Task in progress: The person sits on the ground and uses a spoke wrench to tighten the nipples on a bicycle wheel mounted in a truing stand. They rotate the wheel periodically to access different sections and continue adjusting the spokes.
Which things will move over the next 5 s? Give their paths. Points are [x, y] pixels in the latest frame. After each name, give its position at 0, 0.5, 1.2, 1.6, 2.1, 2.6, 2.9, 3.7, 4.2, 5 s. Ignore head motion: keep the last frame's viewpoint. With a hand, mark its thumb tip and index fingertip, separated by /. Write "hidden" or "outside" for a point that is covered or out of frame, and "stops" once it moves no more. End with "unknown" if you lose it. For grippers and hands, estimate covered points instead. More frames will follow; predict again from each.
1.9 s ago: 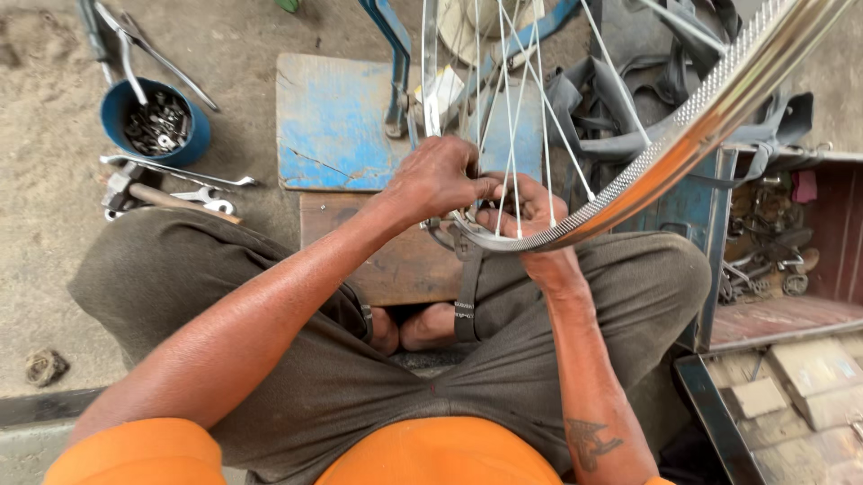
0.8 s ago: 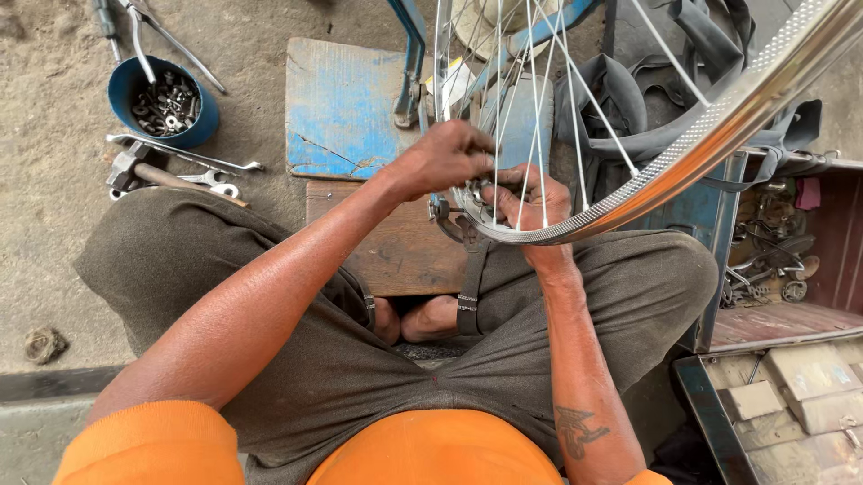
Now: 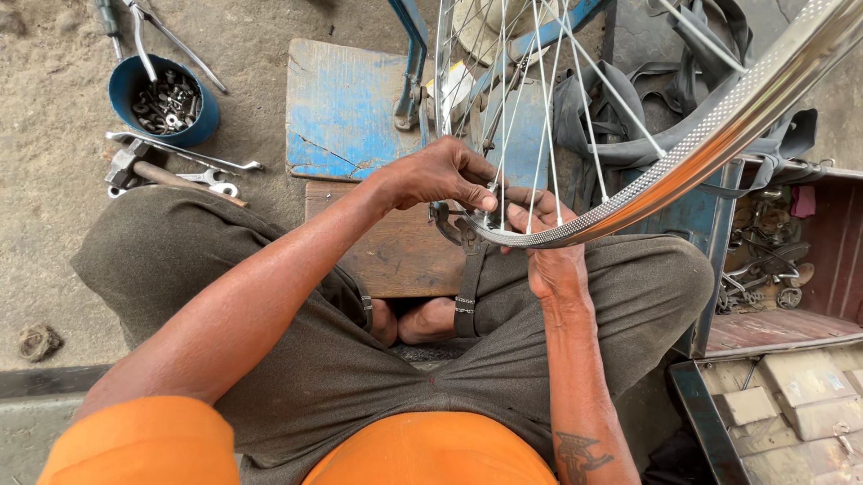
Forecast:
small round metal spoke wrench: [489, 205] [489, 212] [489, 212] [496, 216] [489, 186] [478, 205] [483, 206] [491, 201] [486, 195] [497, 211]
left hand: [491, 210]/[504, 188] [505, 212]/[472, 194] [490, 200]/[507, 174] [476, 125]/[465, 132] [490, 148]/[493, 144] [488, 193]/[490, 190] [490, 200]/[483, 188] [513, 167]/[496, 134] [509, 150]/[505, 126] [502, 207]/[502, 197]
right hand: [515, 208]/[512, 196] [507, 219]/[503, 202] [504, 198]/[490, 188] [508, 219]/[508, 202] [491, 193]/[497, 174] [494, 205]/[499, 193] [501, 213]/[499, 195] [515, 197]/[519, 174] [497, 201]/[499, 183] [520, 206]/[517, 190]

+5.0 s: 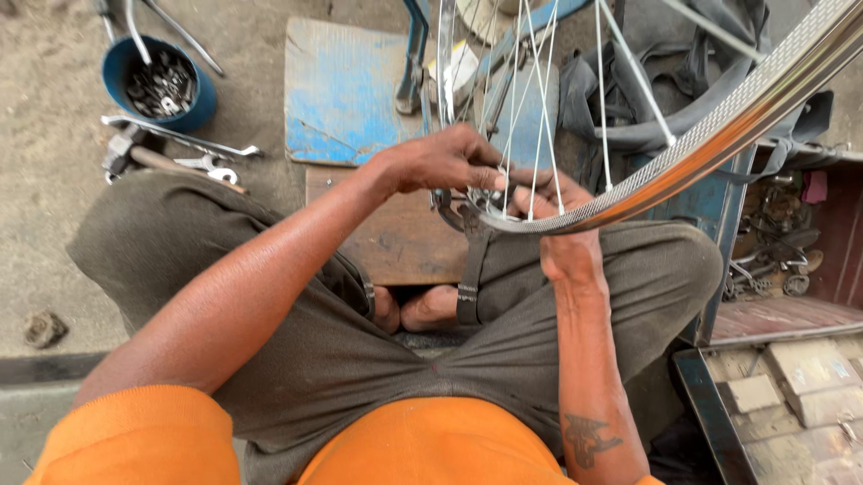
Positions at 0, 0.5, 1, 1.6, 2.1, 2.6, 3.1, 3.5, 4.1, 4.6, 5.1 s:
silver spoked bicycle wheel: [616, 94] [616, 94] [628, 77] [623, 69] [631, 75] [626, 80] [620, 87] [619, 95] stops
small round metal spoke wrench: [498, 197] [484, 193] [486, 197] [488, 203] [504, 243] [515, 141] [507, 152] [487, 180] [495, 185] stops
left hand: [503, 193]/[503, 182] [488, 195]/[511, 174] [500, 187]/[505, 154] [495, 189]/[486, 176] [487, 165]/[490, 166] [501, 116]/[496, 144] [501, 135]/[500, 141] [494, 169]/[498, 164] [498, 195]/[498, 187] [513, 185]/[478, 170] [509, 174]/[489, 178]
right hand: [521, 191]/[518, 174] [506, 196]/[501, 187] [475, 244]/[471, 226] [484, 215]/[463, 208] [506, 251]/[504, 248] [523, 144]/[529, 120] [520, 143]/[521, 132] [497, 183]/[503, 171] [529, 174]/[523, 159] [509, 203]/[508, 176] [492, 186]/[493, 153]

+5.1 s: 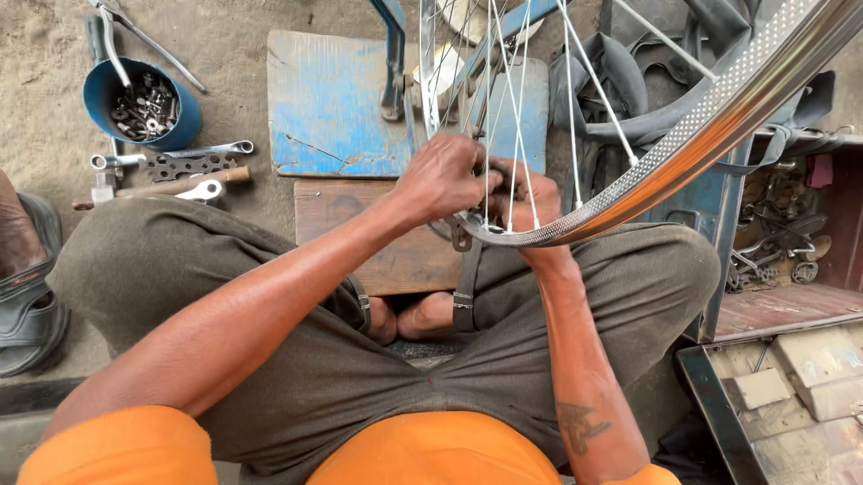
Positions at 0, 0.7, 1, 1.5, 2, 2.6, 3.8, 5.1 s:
silver spoked bicycle wheel: [600, 102] [595, 101] [599, 82] [599, 82] [599, 82] [610, 69] [602, 91] [602, 91]
small round metal spoke wrench: [484, 193] [485, 170] [480, 189] [477, 195] [493, 198] [534, 199] [477, 186] [487, 201]
left hand: [498, 178]/[478, 183] [483, 130]/[480, 112] [491, 163]/[481, 175] [488, 172]/[476, 172] [489, 201]/[513, 169] [489, 125]/[483, 127] [480, 167]/[484, 177] [500, 199]/[497, 167]
right hand: [480, 191]/[481, 157] [494, 180]/[498, 159] [492, 189]/[495, 178] [491, 179]/[478, 163] [509, 202]/[499, 152] [532, 199]/[524, 170] [488, 186]/[491, 176] [505, 210]/[503, 171]

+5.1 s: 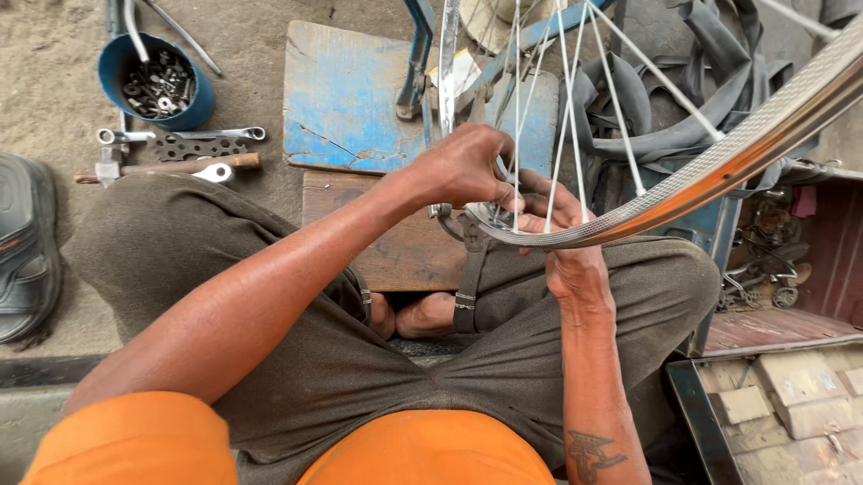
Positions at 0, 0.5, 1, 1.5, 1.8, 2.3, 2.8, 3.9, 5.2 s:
small round metal spoke wrench: [503, 205] [502, 179] [504, 182] [496, 183] [496, 192] [498, 203] [495, 199] [503, 198] [512, 204]
left hand: [516, 204]/[514, 173] [511, 141]/[504, 139] [506, 148]/[509, 144] [506, 160]/[516, 150] [510, 185]/[515, 167] [509, 193]/[480, 197] [510, 176]/[477, 185] [518, 146]/[531, 151] [512, 211]/[524, 186]
right hand: [524, 215]/[522, 176] [516, 194]/[514, 169] [537, 181]/[530, 167] [498, 197]/[500, 167] [503, 195]/[504, 178] [513, 205]/[509, 191] [509, 197]/[498, 186] [520, 207]/[526, 190] [553, 212]/[552, 199]

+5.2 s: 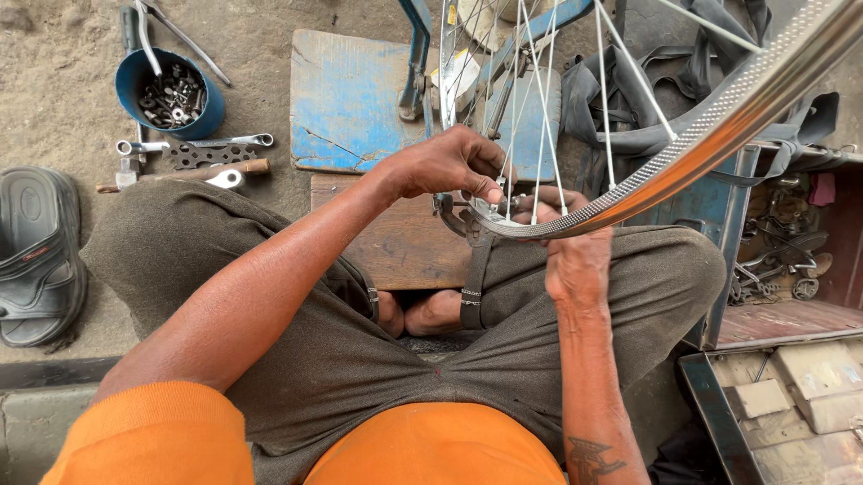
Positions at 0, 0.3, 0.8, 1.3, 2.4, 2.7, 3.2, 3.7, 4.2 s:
small round metal spoke wrench: [502, 199] [497, 204] [499, 190] [502, 199] [487, 190] [487, 192] [491, 197] [490, 199] [504, 166]
left hand: [502, 206]/[513, 183] [515, 202]/[471, 186] [504, 186]/[472, 180] [496, 139]/[487, 138] [494, 148]/[498, 141] [496, 148]/[500, 146] [495, 196]/[494, 188] [501, 197]/[473, 190] [507, 140]/[488, 127]
right hand: [542, 206]/[541, 193] [507, 213]/[507, 194] [497, 197]/[491, 179] [515, 191]/[515, 179] [501, 190]/[502, 173] [505, 186]/[500, 169] [509, 188]/[511, 165] [490, 204]/[492, 176] [515, 170]/[521, 150]

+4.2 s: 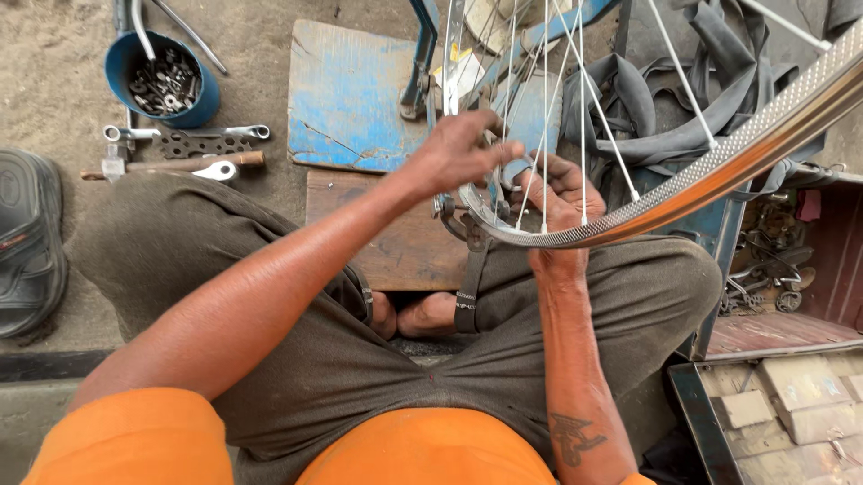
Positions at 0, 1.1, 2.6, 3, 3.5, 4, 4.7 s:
silver spoked bicycle wheel: [634, 104] [625, 112] [621, 115] [622, 116] [618, 114] [622, 118] [629, 112]
small round metal spoke wrench: [515, 174] [498, 199] [494, 198] [517, 180] [484, 186] [494, 204] [543, 168]
left hand: [519, 148]/[500, 133] [499, 199]/[512, 174] [488, 146]/[494, 142] [496, 150]/[500, 145] [497, 162]/[504, 157] [504, 191]/[474, 175] [535, 145]/[513, 133]
right hand: [527, 178]/[533, 158] [523, 195]/[521, 180] [506, 185]/[498, 175] [525, 180]/[526, 162] [496, 194]/[494, 178] [504, 210]/[501, 192] [547, 178]/[544, 158]

